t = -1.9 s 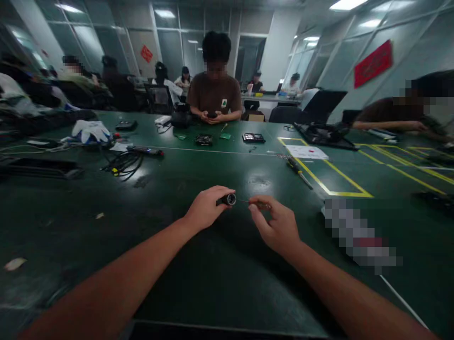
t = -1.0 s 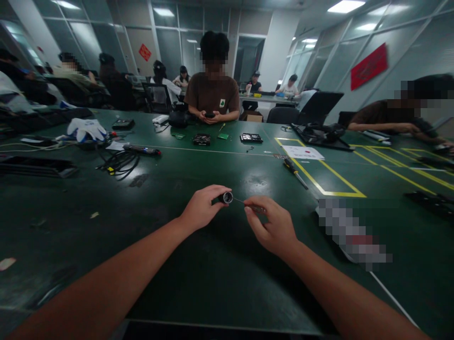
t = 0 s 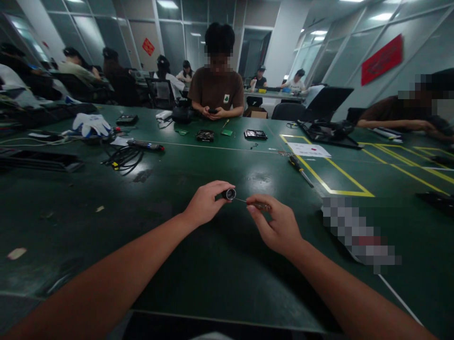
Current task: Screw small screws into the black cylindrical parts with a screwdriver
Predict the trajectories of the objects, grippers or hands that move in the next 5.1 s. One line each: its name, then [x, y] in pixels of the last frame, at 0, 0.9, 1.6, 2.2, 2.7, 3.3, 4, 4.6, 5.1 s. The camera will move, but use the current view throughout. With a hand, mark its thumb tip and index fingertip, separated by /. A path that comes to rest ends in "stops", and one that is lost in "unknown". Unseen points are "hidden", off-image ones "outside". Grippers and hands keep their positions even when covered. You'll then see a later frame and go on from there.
small screwdriver with clear handle: [251, 203] [253, 200] [250, 198] [252, 193] [254, 194] [254, 198] [254, 196] [253, 199] [251, 201]
right hand: [251, 207]/[246, 203] [252, 205]/[247, 200] [249, 202]/[243, 197] [251, 197]/[247, 192] [252, 198]/[248, 192] [253, 199]/[248, 195] [253, 198]/[249, 194] [250, 202]/[247, 197] [250, 203]/[245, 198]

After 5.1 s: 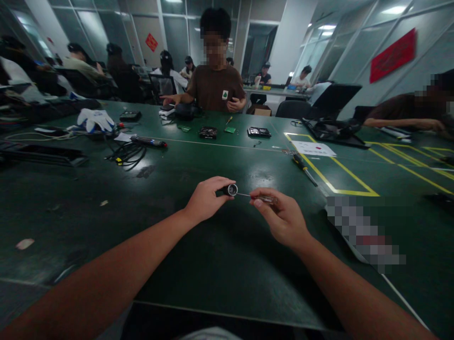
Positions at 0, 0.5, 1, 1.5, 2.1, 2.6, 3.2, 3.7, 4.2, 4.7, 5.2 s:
small screwdriver with clear handle: [255, 197] [257, 195] [257, 194] [256, 194] [258, 189] [257, 190] [259, 188] [257, 190] [257, 186] [258, 189] [257, 190]
right hand: [254, 199]/[249, 195] [257, 197]/[252, 193] [256, 197]/[251, 193] [258, 193]/[252, 192] [264, 183]/[259, 184] [260, 184]/[257, 186] [263, 183]/[257, 185] [259, 186]/[254, 185] [267, 181]/[262, 183] [260, 186]/[256, 184] [259, 188]/[254, 185]

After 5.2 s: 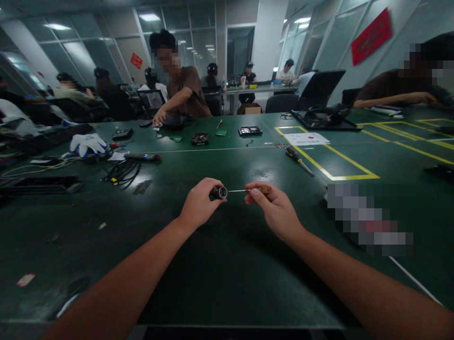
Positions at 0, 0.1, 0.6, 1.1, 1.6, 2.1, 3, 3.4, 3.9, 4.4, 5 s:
left hand: [223, 198]/[222, 189] [223, 198]/[223, 187] [225, 200]/[225, 186] [229, 200]/[231, 183] [228, 202]/[234, 186] [222, 197]/[229, 186] stops
right hand: [250, 189]/[246, 186] [251, 188]/[247, 186] [252, 187]/[249, 185] [263, 175]/[253, 185] [259, 177]/[254, 182] [258, 179]/[254, 188] [258, 183]/[253, 184] [256, 184]/[252, 185] [261, 177]/[257, 183] [257, 183]/[253, 183] [258, 182]/[254, 184]

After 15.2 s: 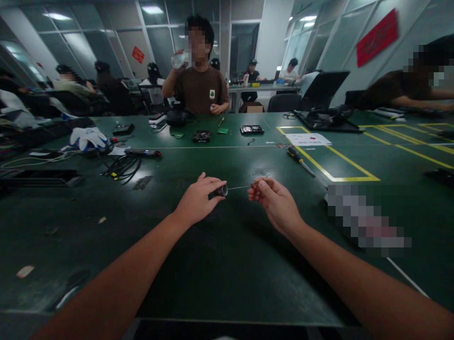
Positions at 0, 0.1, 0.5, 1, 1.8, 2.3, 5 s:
black cylindrical part with silver rim: [221, 191] [221, 191] [221, 191] [222, 194] [209, 190] [216, 197] hidden
small screwdriver with clear handle: [250, 186] [251, 186] [251, 187] [250, 188] [260, 187] stops
left hand: [221, 195]/[227, 183] [221, 195]/[228, 182] [221, 196]/[228, 183] [222, 196]/[229, 184] [208, 195]/[212, 184] [219, 197]/[215, 191] unknown
right hand: [258, 179]/[256, 182] [258, 179]/[255, 182] [258, 180]/[255, 183] [256, 180]/[254, 184] [258, 183]/[257, 176] [253, 187]/[253, 178] [252, 188]/[251, 182]

